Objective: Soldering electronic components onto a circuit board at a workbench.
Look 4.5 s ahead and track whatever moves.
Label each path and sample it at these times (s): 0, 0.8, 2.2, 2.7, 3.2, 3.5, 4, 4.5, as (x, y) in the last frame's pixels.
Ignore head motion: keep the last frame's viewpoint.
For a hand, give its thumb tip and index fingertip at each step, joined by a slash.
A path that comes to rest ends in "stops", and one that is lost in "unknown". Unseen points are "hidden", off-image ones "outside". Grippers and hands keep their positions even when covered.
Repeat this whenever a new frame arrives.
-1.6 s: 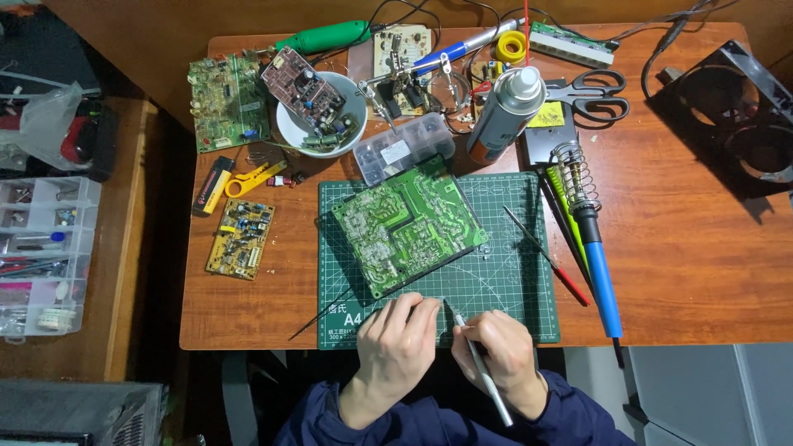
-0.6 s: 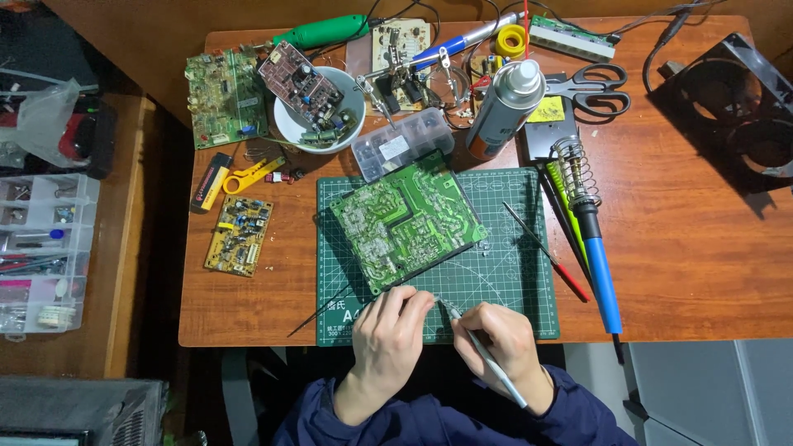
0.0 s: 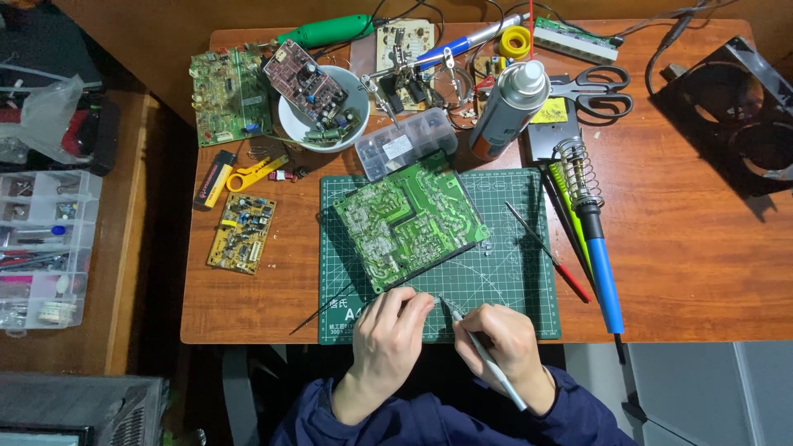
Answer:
silver craft knife: (482, 352) (501, 342) (509, 343) (504, 338) (498, 340) (500, 349) (496, 335) (497, 350)
right hand: (460, 318)/(476, 339) (482, 310)/(496, 325) (486, 307)/(501, 326) (484, 301)/(499, 326) (486, 304)/(500, 333) (486, 311)/(502, 341) (478, 301)/(490, 322) (483, 313)/(502, 342)

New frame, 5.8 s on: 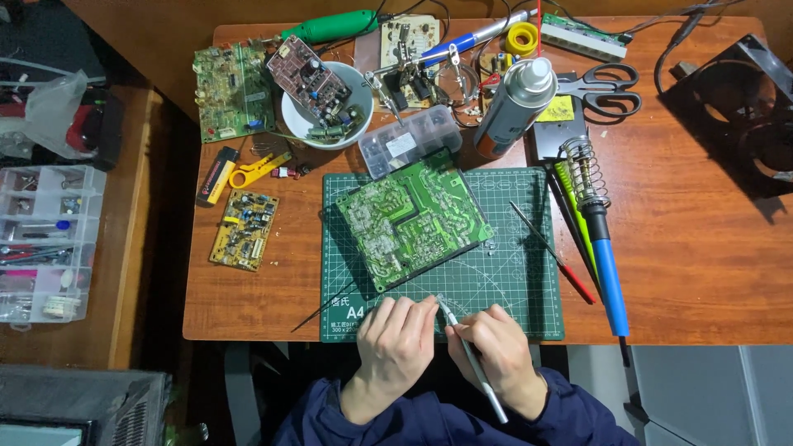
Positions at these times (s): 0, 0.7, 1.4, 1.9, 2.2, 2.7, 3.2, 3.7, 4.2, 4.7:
silver craft knife: (471, 358) (469, 358) (464, 345) (479, 352) (481, 355) (480, 357) (481, 359) (479, 358) (514, 344) (503, 342)
right hand: (449, 327)/(460, 335) (451, 323)/(465, 343) (448, 311)/(465, 334) (459, 322)/(474, 335) (460, 320)/(473, 336) (460, 321)/(472, 337) (461, 322)/(475, 341) (458, 321)/(473, 340) (493, 307)/(504, 324) (487, 311)/(501, 323)

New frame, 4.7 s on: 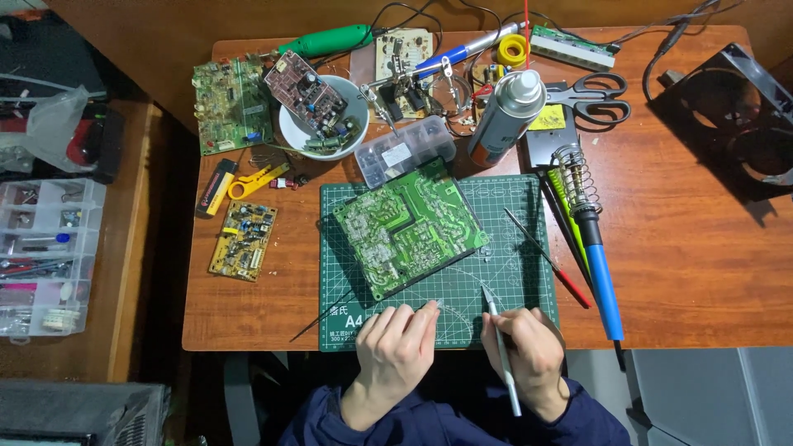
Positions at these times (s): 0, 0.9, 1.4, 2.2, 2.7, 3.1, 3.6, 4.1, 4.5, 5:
silver craft knife: (501, 348) (475, 364) (470, 364) (470, 365) (469, 364) (464, 361) (458, 355) (468, 351) (510, 342) (507, 346)
left hand: (437, 307)/(434, 309) (438, 305)/(427, 308) (437, 307)/(428, 316) (436, 306)/(424, 325) (434, 305)/(425, 311) (435, 307)/(422, 329) (434, 308)/(424, 328) (437, 307)/(425, 324) (438, 309)/(429, 316) (437, 309)/(430, 314)
right hand: (484, 318)/(498, 329) (451, 332)/(465, 344) (447, 332)/(462, 345) (449, 334)/(462, 347) (448, 333)/(461, 347) (446, 331)/(461, 349) (443, 321)/(459, 344) (454, 322)/(468, 336) (492, 316)/(496, 314) (478, 325)/(485, 321)

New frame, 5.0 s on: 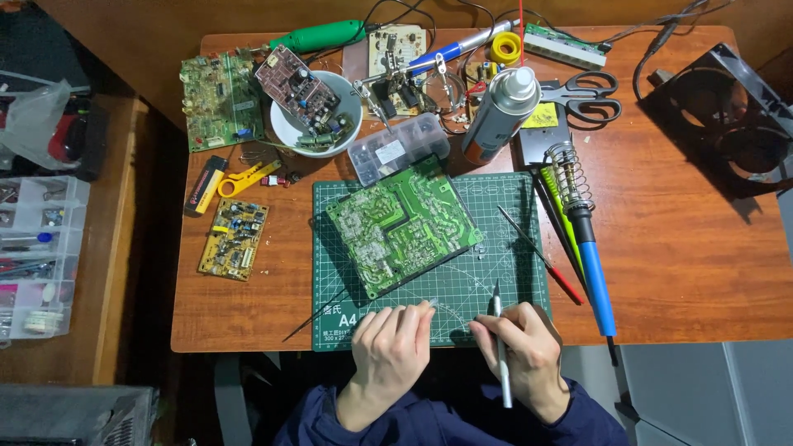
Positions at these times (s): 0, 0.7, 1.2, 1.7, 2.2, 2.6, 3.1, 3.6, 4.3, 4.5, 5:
silver craft knife: (502, 343) (499, 342) (506, 337) (507, 348) (488, 354) (466, 360) (464, 362) (461, 358) (478, 352) (505, 339) (505, 337)
left hand: (433, 307)/(425, 312) (435, 311)/(427, 313) (433, 310)/(427, 312) (431, 312)/(425, 310) (433, 307)/(422, 313) (432, 306)/(417, 327) (431, 305)/(417, 331) (432, 308)/(420, 332) (433, 309)/(424, 322) (434, 309)/(425, 321) (434, 310)/(427, 315)
right hand: (473, 323)/(480, 319) (484, 316)/(493, 323) (490, 316)/(499, 325) (485, 327)/(490, 341) (465, 329)/(479, 350) (448, 338)/(461, 348) (450, 338)/(459, 351) (449, 331)/(461, 350) (470, 328)/(478, 335) (494, 317)/(499, 316) (487, 326)/(489, 315)

